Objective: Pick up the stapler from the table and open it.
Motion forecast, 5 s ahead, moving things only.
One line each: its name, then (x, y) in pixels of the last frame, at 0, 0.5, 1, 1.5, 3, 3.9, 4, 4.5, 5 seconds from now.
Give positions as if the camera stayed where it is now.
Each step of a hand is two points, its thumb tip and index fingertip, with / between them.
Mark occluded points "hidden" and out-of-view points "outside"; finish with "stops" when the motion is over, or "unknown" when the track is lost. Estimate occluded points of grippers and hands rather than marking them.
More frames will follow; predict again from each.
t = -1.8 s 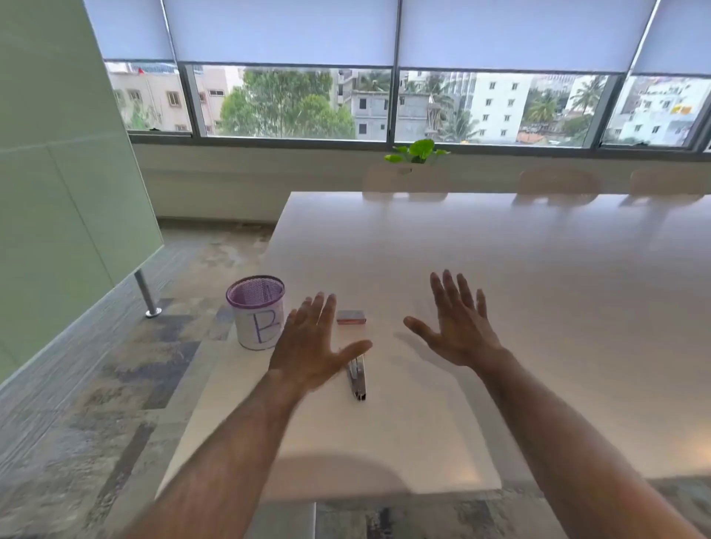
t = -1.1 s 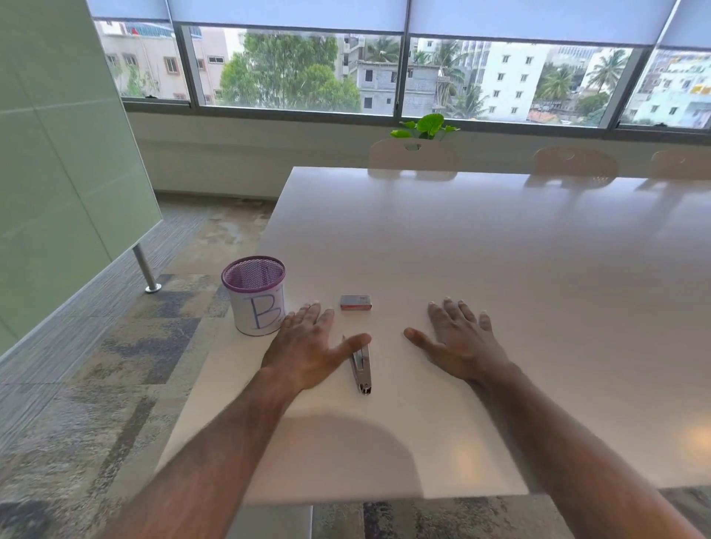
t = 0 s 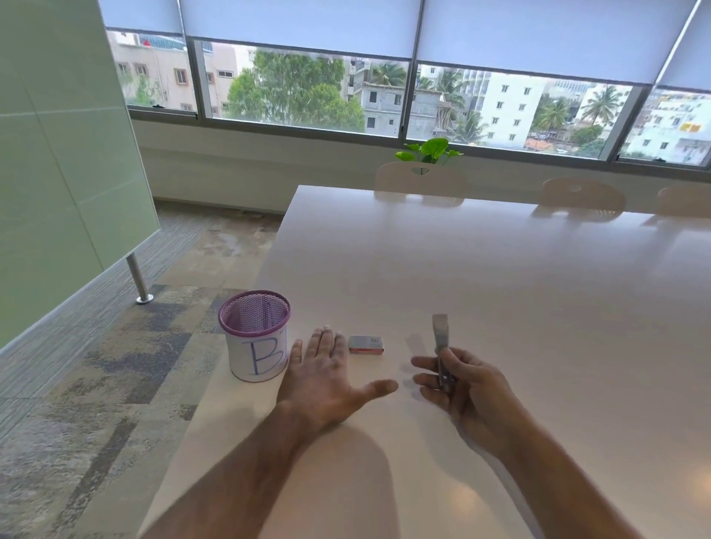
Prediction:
metal stapler: (442, 350) (420, 345) (415, 345) (415, 351) (414, 352) (399, 348) (395, 351) stops
left hand: (393, 381)/(339, 328) (396, 376)/(340, 321) (394, 378)/(338, 319) (394, 378)/(340, 319) (394, 376)/(340, 319) (397, 330)/(418, 333) (389, 328)/(412, 328) (399, 320)/(416, 339) (395, 321)/(410, 326)
right hand: (438, 352)/(428, 355) (413, 322)/(389, 327) (419, 305)/(386, 316) (414, 312)/(380, 328) (418, 312)/(381, 329) (394, 330)/(391, 320) (389, 337)/(386, 327) (390, 348)/(392, 352) (386, 341)/(374, 337)

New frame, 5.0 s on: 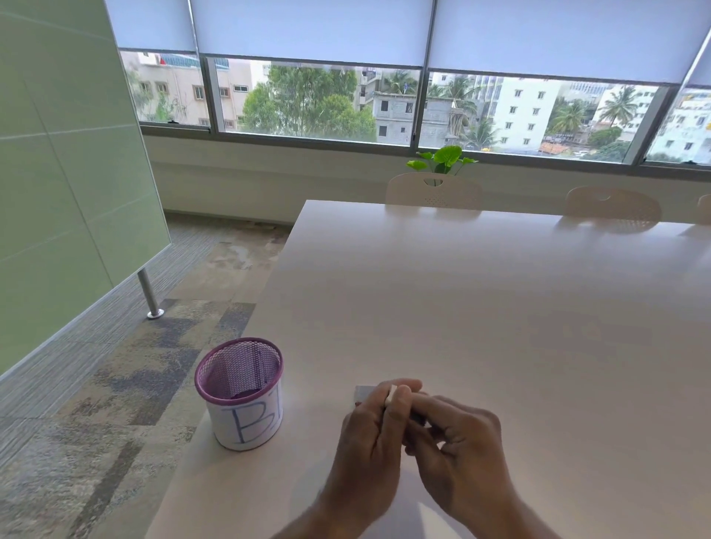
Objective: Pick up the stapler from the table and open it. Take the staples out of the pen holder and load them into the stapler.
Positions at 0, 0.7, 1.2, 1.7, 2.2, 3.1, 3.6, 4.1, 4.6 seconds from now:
metal stapler: (407, 428) (407, 388) (415, 383) (453, 460) (458, 484) (465, 496) (466, 499) (457, 483) (455, 465)
left hand: (409, 388)/(426, 388) (335, 363)/(373, 373) (354, 392)/(376, 373) (402, 415)/(399, 382) (406, 458)/(411, 431) (407, 461)/(411, 442) (406, 460)/(411, 443) (396, 443)/(397, 426) (392, 437)/(392, 418)
right hand: (398, 411)/(381, 409) (447, 370)/(446, 354) (457, 364)/(438, 363) (412, 397)/(396, 416) (399, 447)/(400, 470) (428, 480)/(399, 485) (443, 482)/(398, 488) (461, 472)/(440, 465) (437, 453)/(427, 436)

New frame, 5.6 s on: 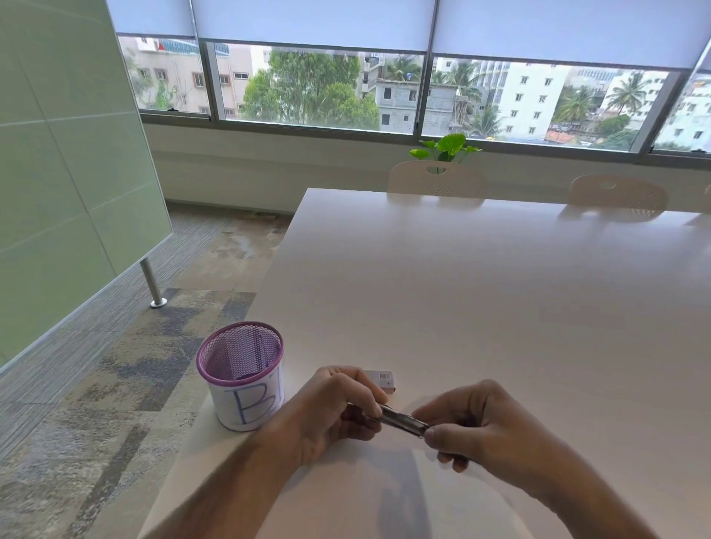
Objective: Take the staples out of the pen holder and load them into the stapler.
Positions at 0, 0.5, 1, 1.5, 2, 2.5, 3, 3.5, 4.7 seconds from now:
metal stapler: (420, 428) (413, 430) (413, 437) (446, 443) (403, 414) (375, 395) (424, 428) (419, 436) (414, 442)
short piece of staples: hidden hidden hidden hidden hidden (370, 430) (343, 417) (326, 409) hidden
left hand: (375, 422)/(384, 407) (388, 434)/(377, 411) (395, 438)/(380, 414) (407, 424)/(394, 400) (361, 385)/(393, 368) (355, 384)/(392, 364) (308, 352)/(353, 345) (298, 355)/(330, 337) (313, 332)/(352, 315)
right hand: (426, 440)/(407, 428) (418, 445)/(398, 429) (416, 449)/(397, 431) (435, 421)/(412, 425) (374, 458)/(362, 397) (379, 449)/(371, 397) (403, 449)/(401, 423) (412, 457)/(396, 433) (331, 402)/(323, 403)

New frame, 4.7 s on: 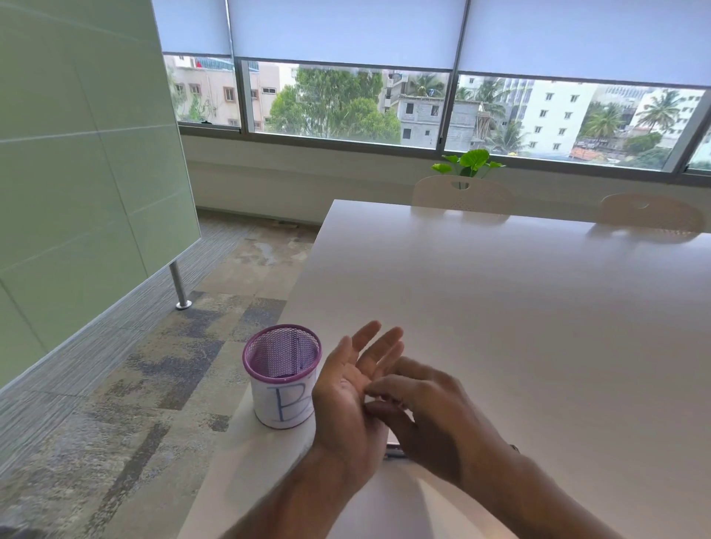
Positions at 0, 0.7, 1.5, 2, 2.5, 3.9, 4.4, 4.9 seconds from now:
left hand: (351, 337)/(388, 323) (420, 397)/(381, 361) unknown
right hand: (369, 404)/(360, 405) (352, 327)/(345, 327) (291, 330)/(288, 322) (408, 379)/(394, 346) (413, 399)/(399, 356) (433, 401)/(437, 398) (425, 386)/(428, 391) (418, 390)/(431, 394)

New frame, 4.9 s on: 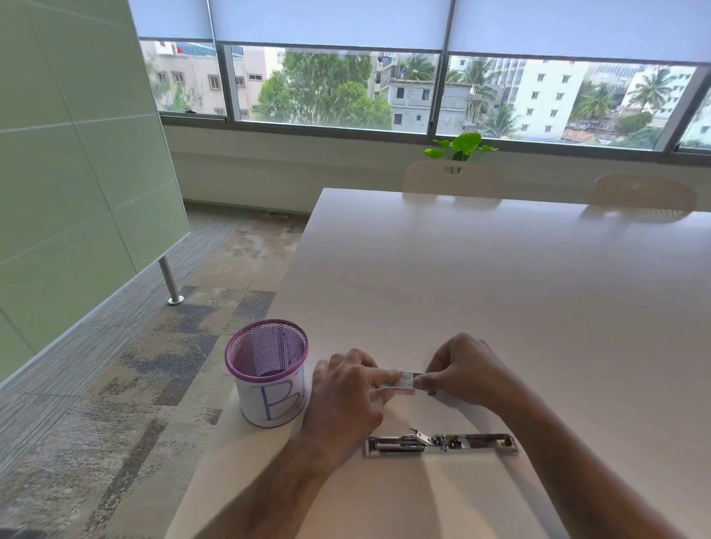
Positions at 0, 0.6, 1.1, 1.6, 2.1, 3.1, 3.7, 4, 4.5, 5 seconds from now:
strip of staples: hidden hidden hidden hidden (436, 361) (413, 363) (424, 368) (421, 379) (413, 383) hidden
left hand: (395, 383)/(403, 359) (395, 384)/(405, 360) (394, 382)/(402, 360) (395, 382)/(403, 360) (394, 383)/(401, 359) (396, 380)/(402, 358) (434, 390)/(418, 344) (436, 396)/(422, 360) (422, 380)/(412, 369) (408, 468)/(398, 420)
right hand: (411, 381)/(423, 385) (418, 383)/(422, 384) (417, 382)/(424, 383) (409, 377)/(427, 385) (439, 367)/(438, 376) (417, 366)/(417, 374) (428, 367)/(425, 376) (426, 379)/(420, 387) (420, 393)/(411, 388) (412, 426)/(413, 422)

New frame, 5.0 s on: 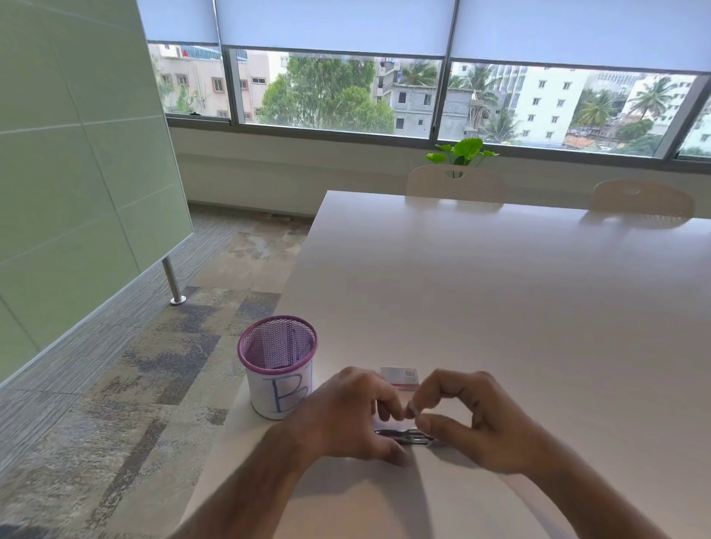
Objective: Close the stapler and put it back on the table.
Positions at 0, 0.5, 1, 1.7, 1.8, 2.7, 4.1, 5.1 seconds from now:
metal stapler: (418, 437) (418, 434) (416, 433) (413, 434) (414, 435) (426, 434) (441, 383) (454, 398)
left hand: (413, 459)/(403, 414) (404, 447)/(398, 427) (403, 448)/(395, 427) (402, 447)/(396, 426) (402, 448)/(396, 427) (404, 446)/(398, 428) (418, 390)/(414, 371) (413, 394)/(409, 380)
right hand: (418, 417)/(419, 414) (432, 428)/(429, 428) (436, 435)/(434, 436) (426, 433)/(426, 437) (424, 432)/(422, 435) (439, 445)/(432, 431) (449, 380)/(449, 378) (480, 410)/(476, 383)

